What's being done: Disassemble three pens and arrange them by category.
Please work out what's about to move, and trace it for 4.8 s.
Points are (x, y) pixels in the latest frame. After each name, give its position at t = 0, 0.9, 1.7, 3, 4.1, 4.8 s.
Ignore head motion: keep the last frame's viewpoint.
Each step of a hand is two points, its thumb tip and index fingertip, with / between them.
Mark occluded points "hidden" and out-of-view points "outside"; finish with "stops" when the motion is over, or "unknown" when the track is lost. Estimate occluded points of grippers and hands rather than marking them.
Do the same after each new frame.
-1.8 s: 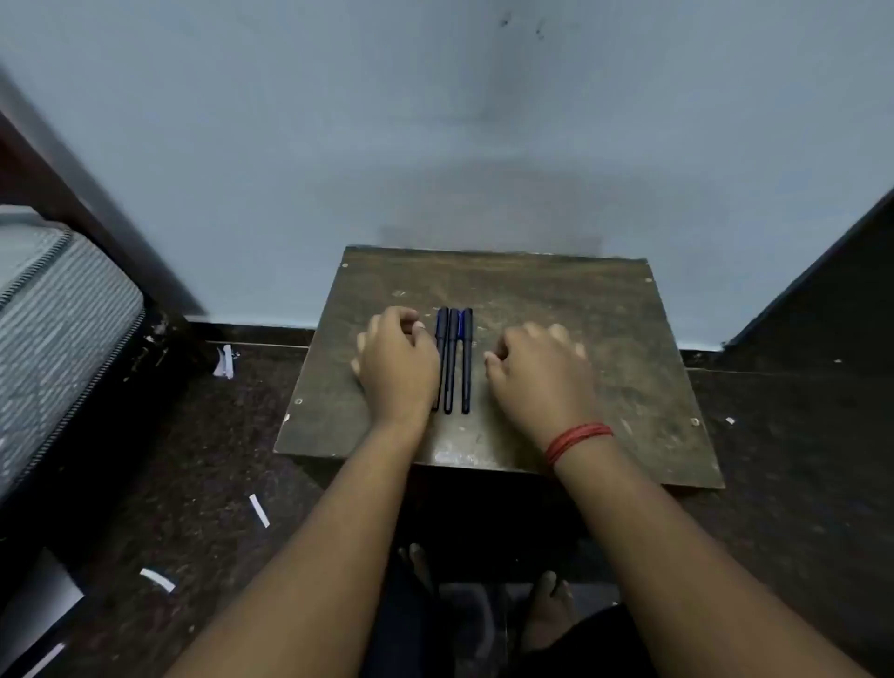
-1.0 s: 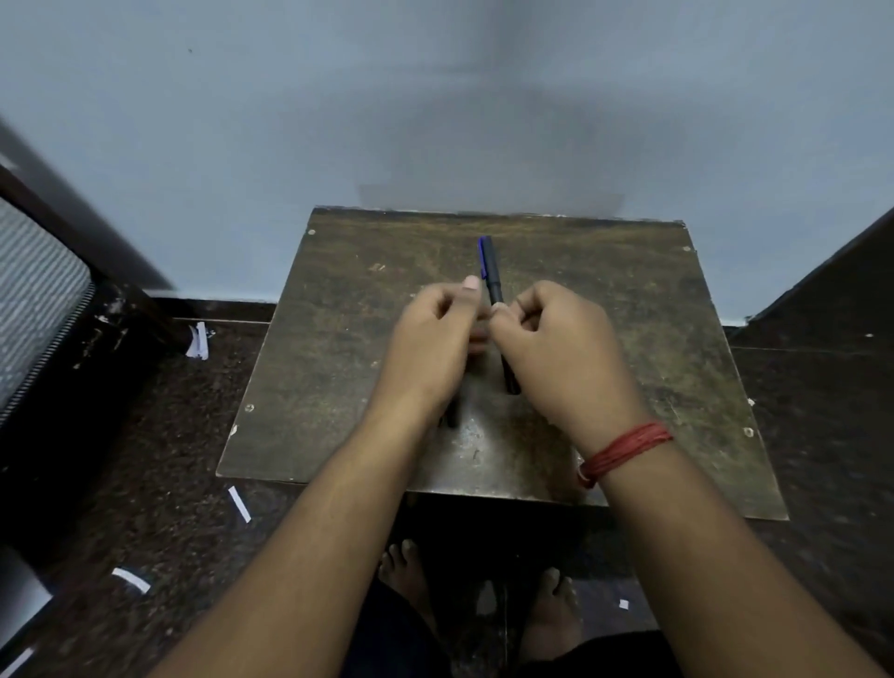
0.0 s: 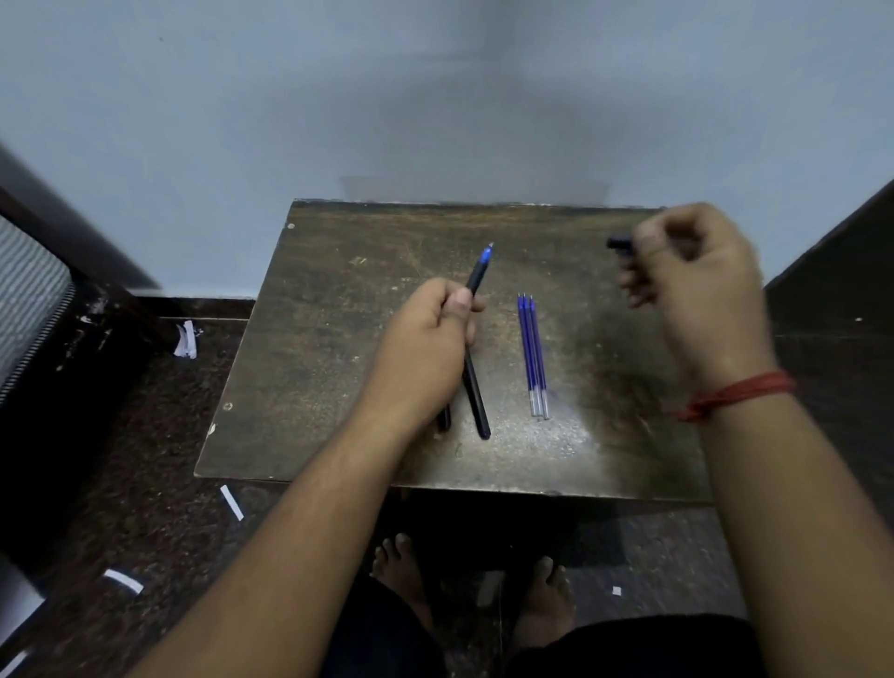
black pen barrel: (465, 296) (489, 300) (516, 309) (507, 316) (497, 299) (491, 297)
black pen cap with blue clip: (629, 246) (594, 338) stops
black pen grip with blue tip: (481, 267) (512, 276) (550, 288) (540, 295) (624, 312) (599, 325)
left hand: (465, 289)/(485, 311) (491, 301)/(496, 310) (513, 302)/(509, 338) (505, 310)/(504, 334) (484, 297)/(505, 298) (481, 293)/(503, 295)
right hand: (648, 223)/(656, 228) (613, 233)/(619, 271) (533, 296)/(535, 293) (532, 301)/(532, 280) (605, 298)/(617, 296) (626, 252)/(629, 264)

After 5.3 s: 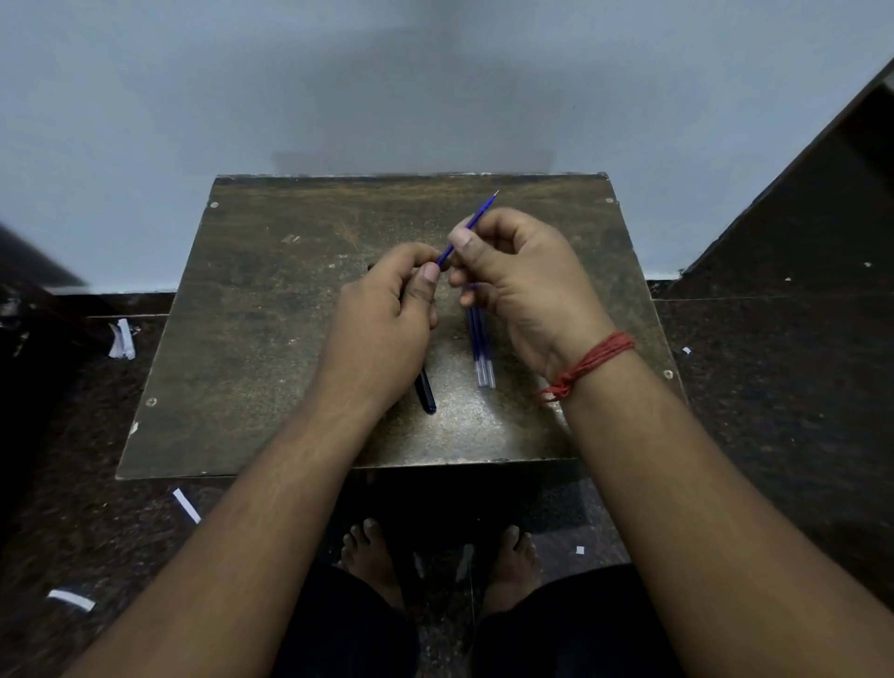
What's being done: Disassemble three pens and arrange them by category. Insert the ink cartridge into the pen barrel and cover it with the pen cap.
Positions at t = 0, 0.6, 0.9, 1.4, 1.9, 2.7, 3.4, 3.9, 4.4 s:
black pen barrel: (437, 264) (420, 266) (411, 267) (396, 269) (395, 269) (389, 266) (393, 267) (412, 269) (419, 270)
blue ink cartridge: (468, 229) (583, 300) (577, 305) (577, 306) (581, 350) stops
blue ink cartridge: (486, 340) (486, 340) (486, 340) (486, 340) (486, 340) (481, 332) (491, 278) (513, 184) (470, 181)
left hand: (428, 264)/(449, 266) (416, 262)/(439, 260) (412, 257)/(426, 266) (404, 259)/(412, 258) (403, 260)/(413, 257) (395, 257)/(405, 256) (400, 257)/(410, 254) (422, 265)/(432, 263) (428, 266)/(438, 263)
right hand: (456, 239)/(458, 247) (564, 273)/(588, 277) (558, 277)/(586, 275) (555, 278)/(584, 278) (555, 235)/(573, 247) (497, 304)/(503, 310) (494, 253)/(509, 281) (520, 172)/(537, 164) (479, 189)/(502, 173)

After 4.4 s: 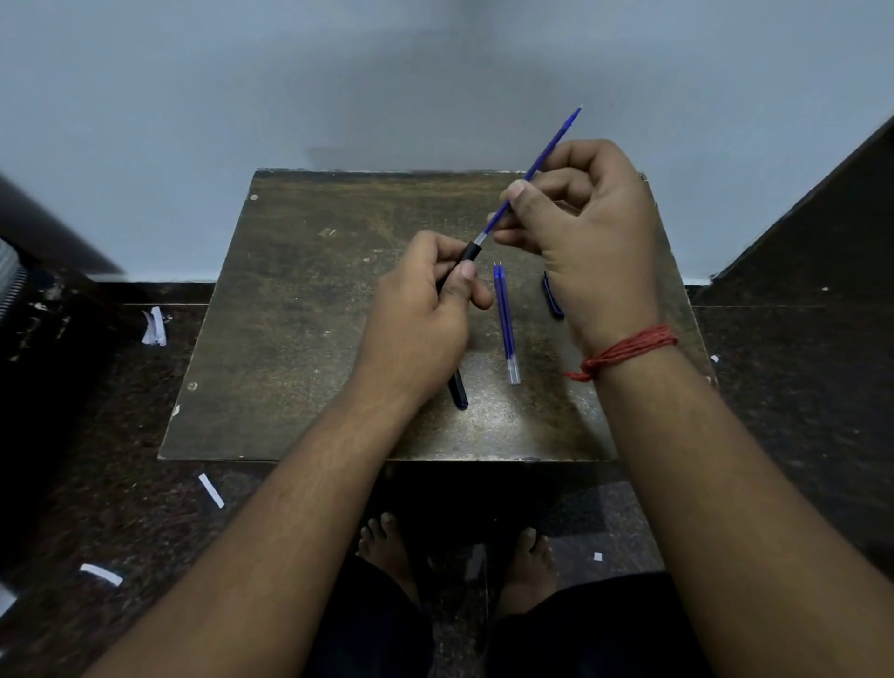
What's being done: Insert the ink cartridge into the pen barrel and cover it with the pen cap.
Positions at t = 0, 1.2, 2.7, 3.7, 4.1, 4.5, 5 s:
black pen barrel: (458, 266) (437, 248) (470, 272) (457, 266) (458, 270) (462, 270) (466, 274)
black pen grip with blue tip: hidden hidden (549, 180) (494, 223) (496, 228) (496, 241) (507, 240)
blue ink cartridge: (528, 176) (460, 201) (508, 230) hidden hidden hidden hidden
left hand: (467, 262)/(477, 260) (443, 245)/(450, 238) (476, 271)/(484, 265) (464, 266)/(472, 264) (464, 268)/(474, 266) (472, 268)/(481, 266) (476, 273)/(481, 271)
right hand: (523, 186)/(547, 170) (542, 270)/(566, 278) (567, 165)/(566, 154) (506, 216)/(493, 209) (504, 228)/(492, 217) (502, 211)/(513, 203) (512, 230)/(511, 210)

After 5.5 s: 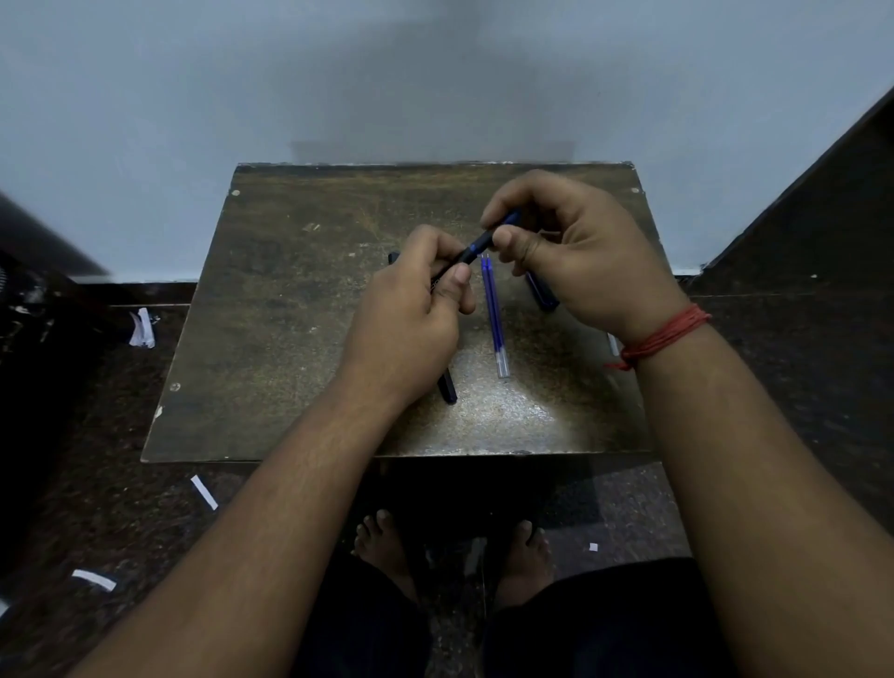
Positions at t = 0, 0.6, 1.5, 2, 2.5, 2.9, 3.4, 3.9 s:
black pen barrel: (453, 266) (459, 268) (455, 270) (440, 264) (439, 266) (449, 270) (441, 267) (432, 266)
black pen cap with blue clip: (541, 291) (541, 291) (541, 291) (541, 291) (538, 213) (547, 202) (494, 219) (482, 220)
black pen grip with blue tip: (493, 233) (491, 250) (494, 246) (476, 225) (478, 228) (488, 237) hidden hidden
left hand: (463, 267)/(468, 266) (468, 273)/(472, 272) (463, 273)/(467, 274) (444, 260)/(446, 260) (446, 262)/(449, 264) (456, 270)/(457, 270) (450, 265)/(455, 265) (442, 264)/(446, 270)
right hand: (493, 232)/(487, 218) (487, 225)/(501, 241) (504, 219)/(506, 235) (559, 227)/(568, 231) (530, 223)/(541, 217) (546, 191)/(534, 194) (489, 213)/(515, 199) (477, 214)/(501, 204)

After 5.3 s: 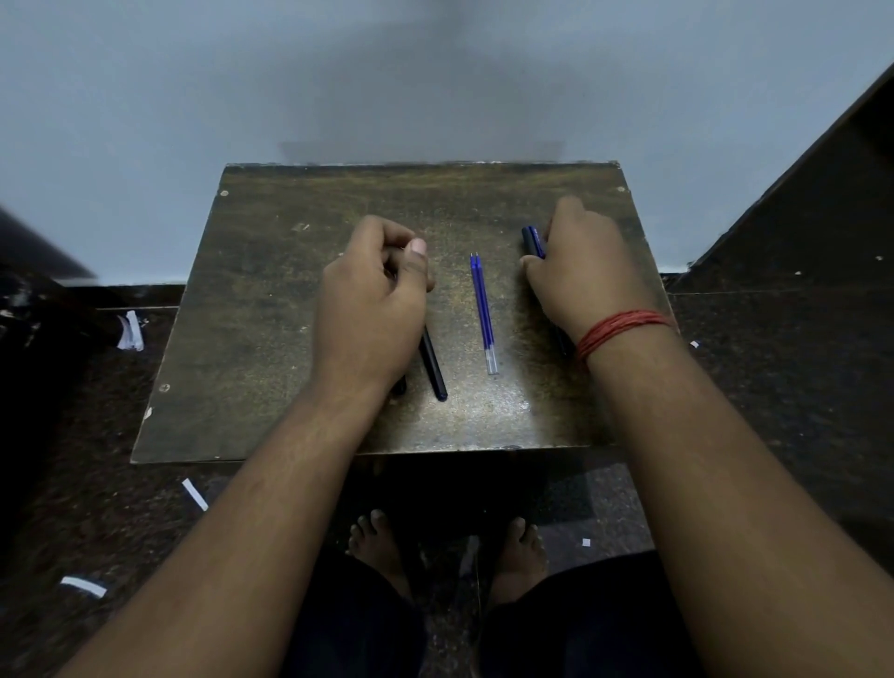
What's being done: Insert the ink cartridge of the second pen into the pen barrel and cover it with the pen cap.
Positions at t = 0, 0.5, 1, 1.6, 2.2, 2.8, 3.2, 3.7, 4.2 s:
black pen barrel: (556, 319) (542, 321) (538, 344) stops
black pen barrel: (432, 363) (432, 363) (432, 363) (432, 368) (431, 257) (437, 245) (402, 253) stops
black pen cap with blue clip: (383, 257) (383, 257) (383, 257) (412, 280) (455, 207) (486, 205) (559, 158) (502, 295) (513, 293)
black pen grip with blue tip: hidden hidden hidden hidden hidden hidden (451, 220) (415, 216) (426, 220)
left hand: (415, 238)/(419, 245) (402, 241)/(408, 248) (383, 248)/(384, 258) (437, 294)/(405, 312) (447, 255)/(422, 262) (450, 240)/(443, 260) (443, 237)/(438, 268) (405, 237)/(417, 258) (415, 242)/(429, 257)
right hand: (529, 250)/(551, 228) (525, 256)/(553, 244) (520, 223)/(549, 223) (501, 203)/(520, 221) (457, 205)/(463, 228) (456, 213)/(463, 219) (537, 150)/(543, 156) (499, 256)/(512, 252) (514, 242)/(527, 245)

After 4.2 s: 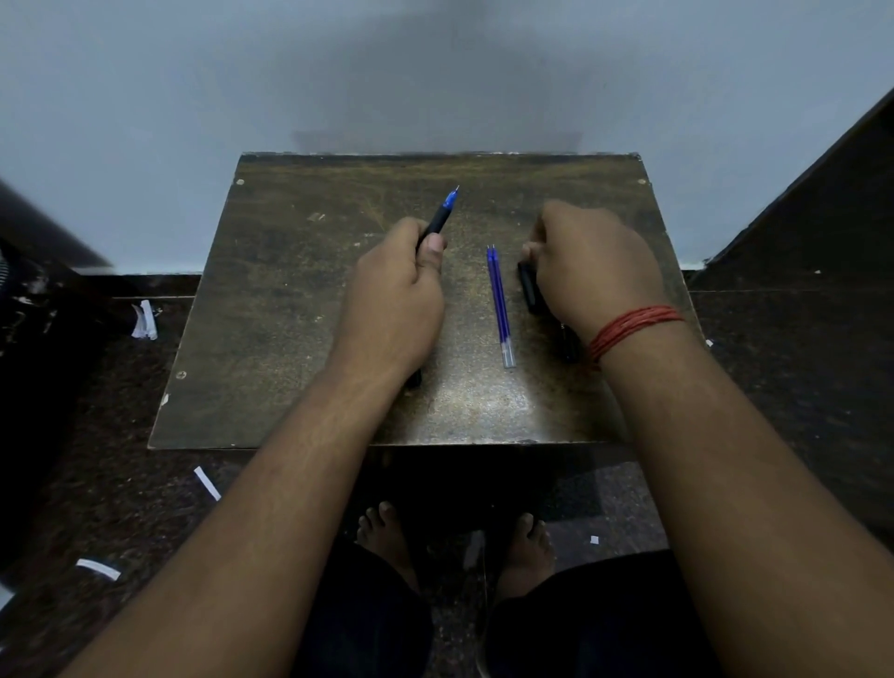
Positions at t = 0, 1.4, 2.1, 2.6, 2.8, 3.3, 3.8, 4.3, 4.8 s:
black pen barrel: (425, 238) (463, 239) (460, 240) (461, 237) (460, 239) (466, 241) (463, 241) (455, 233) (448, 230)
black pen grip with blue tip: (444, 210) (490, 210) (489, 208) (490, 205) (489, 208) (495, 211) (568, 149) (558, 188) (520, 229)
blue ink cartridge: hidden hidden hidden hidden hidden hidden (503, 206) (491, 192) (481, 186)
left hand: (433, 232)/(446, 248) (467, 240)/(480, 245) (466, 240)/(482, 241) (468, 238)/(479, 247) (466, 240)/(482, 241) (468, 243)/(483, 246) (465, 241)/(478, 244) (453, 236)/(471, 226) (444, 234)/(463, 224)
right hand: (533, 234)/(546, 238) (497, 210)/(512, 163) (499, 213)/(514, 174) (492, 211)/(517, 177) (487, 205)/(512, 176) (480, 207)/(508, 184) (564, 150)/(601, 134) (555, 192)/(573, 166) (526, 220)/(541, 206)

